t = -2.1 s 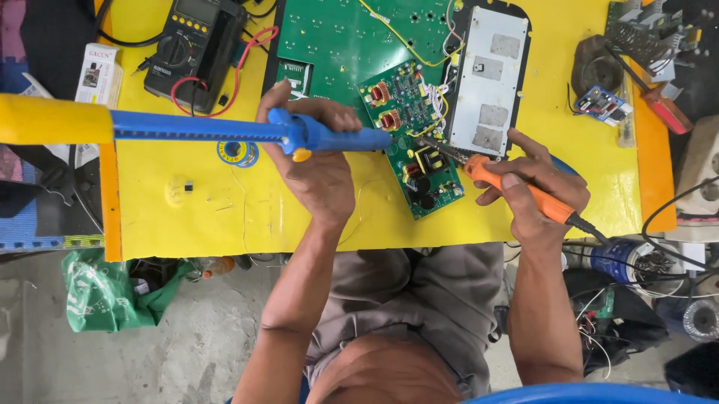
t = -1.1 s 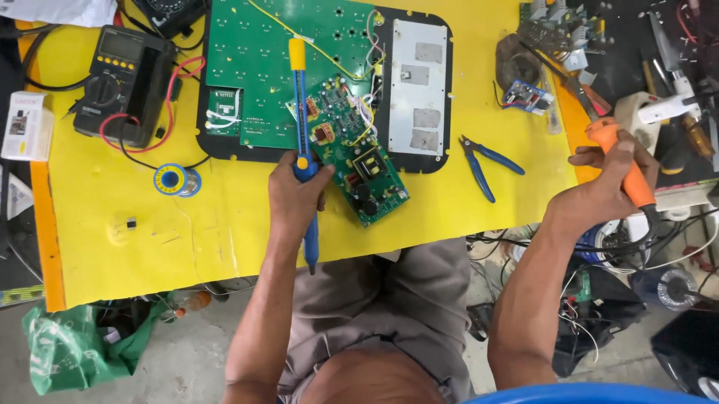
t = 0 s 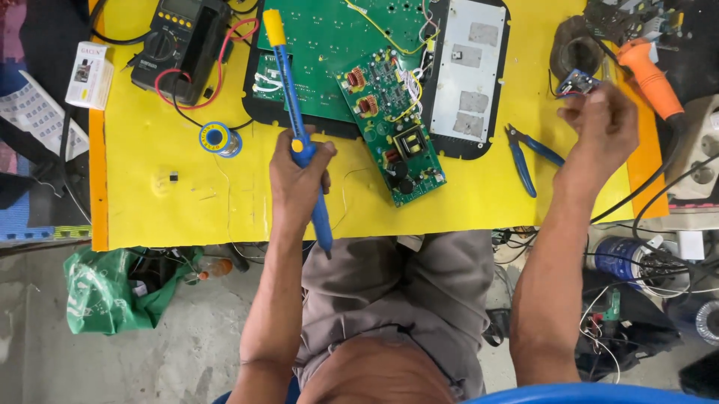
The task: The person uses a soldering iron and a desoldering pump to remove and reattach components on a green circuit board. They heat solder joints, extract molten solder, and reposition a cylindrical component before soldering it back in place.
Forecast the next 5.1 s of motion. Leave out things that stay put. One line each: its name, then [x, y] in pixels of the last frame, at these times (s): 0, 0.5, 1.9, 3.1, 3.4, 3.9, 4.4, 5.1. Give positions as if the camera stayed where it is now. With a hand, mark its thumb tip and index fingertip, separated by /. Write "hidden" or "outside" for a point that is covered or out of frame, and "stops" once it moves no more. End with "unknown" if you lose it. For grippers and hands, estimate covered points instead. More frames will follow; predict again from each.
blue and yellow desoldering pump: [302, 149] [237, 49] [231, 94] stops
small green circuit board with copper coils: [391, 126] [391, 126] [393, 133] [393, 137] [398, 143] [398, 143] [393, 130] [390, 137]
dark green cylindrical capacitor: hidden hidden hidden hidden [205, 14] [405, 71] [409, 104] [397, 133]
left hand: [331, 143]/[316, 134] [262, 115]/[227, 80] [195, 67]/[213, 57] [220, 55]/[209, 13] [204, 17]/[209, 1] [390, 70]/[403, 86] [371, 152]/[371, 149] [390, 154]/[390, 143]
right hand: [600, 94]/[600, 87] [486, 154]/[489, 149] [387, 194]/[432, 151] [392, 194]/[433, 153] [497, 168]/[496, 141] [388, 82]/[398, 55] [400, 114]/[404, 95] [406, 136]/[396, 123]

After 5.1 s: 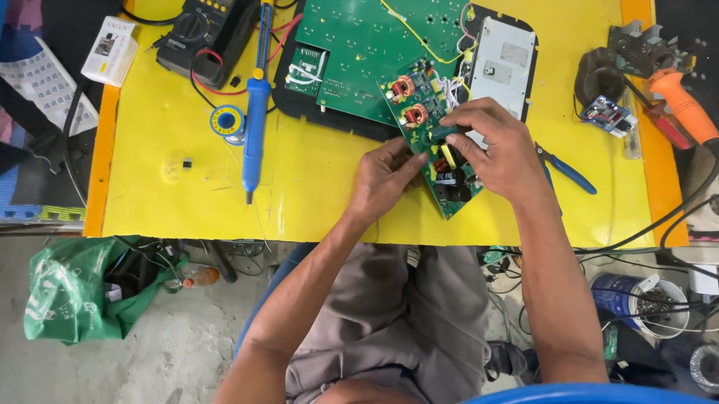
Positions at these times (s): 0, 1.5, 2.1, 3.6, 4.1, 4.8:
right hand: [451, 135]/[444, 120] [454, 138]/[440, 135] [452, 137]/[439, 134] [449, 135]/[435, 131] [447, 136]/[434, 133] [463, 125]/[452, 124]

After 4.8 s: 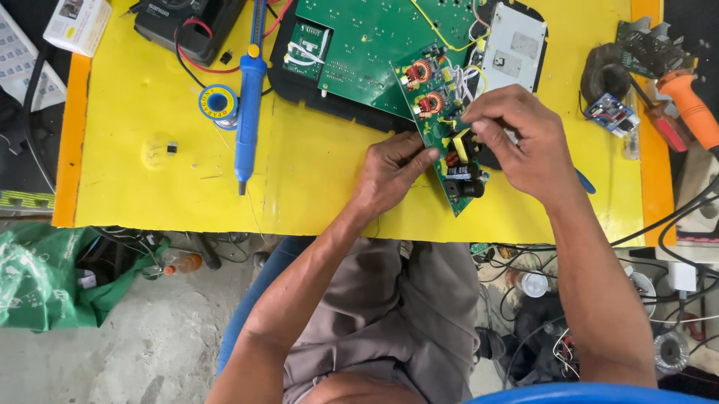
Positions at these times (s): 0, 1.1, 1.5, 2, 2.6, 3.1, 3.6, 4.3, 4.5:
right hand: [477, 121]/[466, 120] [465, 125]/[459, 112] [461, 126]/[457, 114] [459, 127]/[457, 117] [462, 124]/[457, 114] [468, 122]/[461, 112] [473, 119]/[467, 109] [466, 122]/[459, 110] [465, 122]/[460, 111]

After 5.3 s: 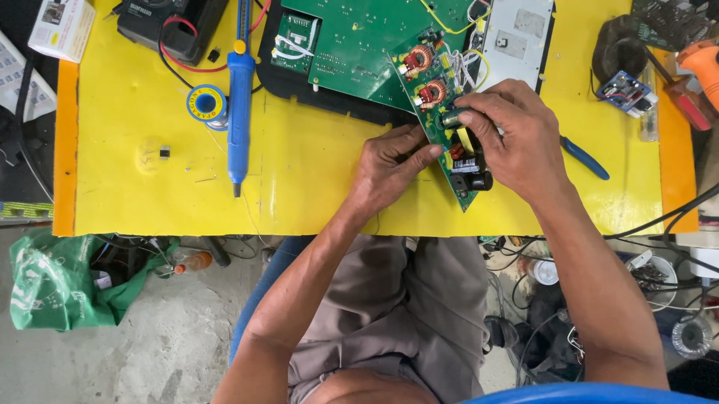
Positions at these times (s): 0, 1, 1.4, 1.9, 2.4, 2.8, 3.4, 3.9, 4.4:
small green circuit board with copper coils: [440, 117] [440, 118] [438, 119] [437, 118] [437, 119] [437, 119] [437, 120] [443, 120] [477, 101]
dark green cylindrical capacitor: [454, 117] [452, 122] [449, 121] [448, 122] [448, 123] [446, 123] [448, 122] [457, 118] [499, 100]
left hand: [440, 151]/[439, 125] [439, 153]/[438, 128] [437, 153]/[436, 130] [436, 152]/[436, 130] [438, 152]/[440, 131] [438, 153]/[442, 132] [436, 150]/[441, 134] [436, 142]/[445, 135] [454, 140]/[467, 117]
right hand: [464, 109]/[458, 100] [459, 114]/[455, 107] [455, 114]/[452, 106] [453, 113]/[450, 106] [451, 115]/[448, 108] [450, 114]/[448, 106] [450, 120]/[447, 105] [450, 160]/[483, 105] [482, 144]/[518, 88]

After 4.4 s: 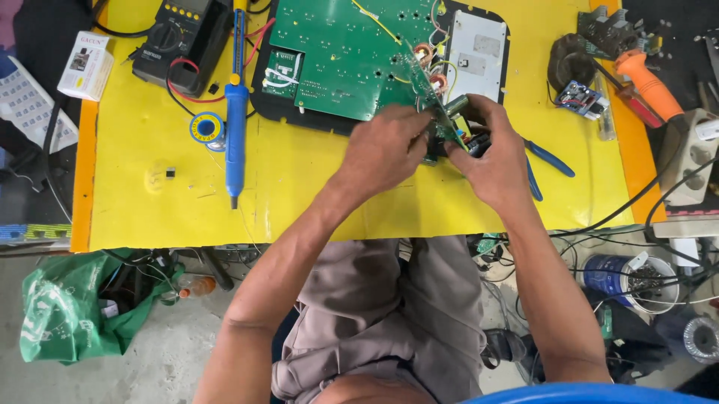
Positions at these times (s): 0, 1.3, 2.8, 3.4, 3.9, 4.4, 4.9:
orange soldering iron: [639, 73] [639, 73] [578, 219] [494, 219] [490, 218] [490, 219] [500, 221]
small green circuit board with copper coils: [438, 108] [453, 128] [459, 122] stops
left hand: [422, 142]/[432, 123] [435, 100]/[438, 91] [440, 103]/[443, 77] [438, 99]/[455, 73] [437, 100]/[457, 74] [439, 99]/[460, 73] [440, 101]/[453, 73]
right hand: [447, 145]/[472, 95] [460, 137]/[465, 90] [600, 216]/[580, 218] [497, 208]/[498, 211] [492, 214]/[496, 215] [493, 212]/[496, 213] [511, 219]/[504, 224]

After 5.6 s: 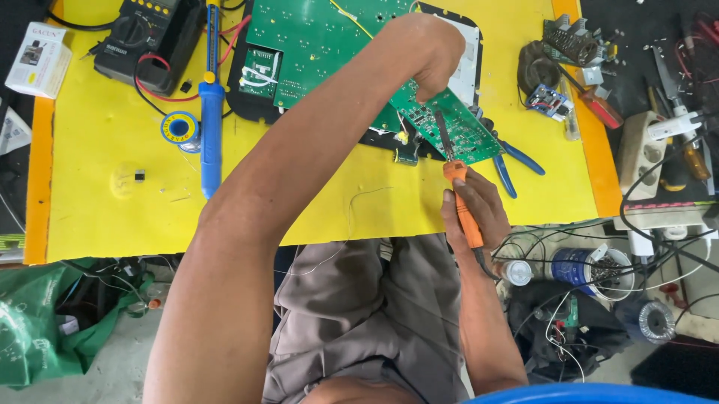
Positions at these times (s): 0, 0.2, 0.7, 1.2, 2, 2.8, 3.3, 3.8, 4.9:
orange soldering iron: [458, 184] [458, 183] [454, 183] [455, 183] [454, 183] [454, 184] [453, 184] [455, 183] [469, 216]
right hand: [450, 195]/[458, 181] [450, 192]/[456, 183] [444, 193]/[452, 184] [444, 192]/[452, 182] [443, 192]/[451, 183] [443, 191]/[449, 184] [443, 192]/[449, 184] [444, 192]/[451, 182] [477, 210]/[471, 211]

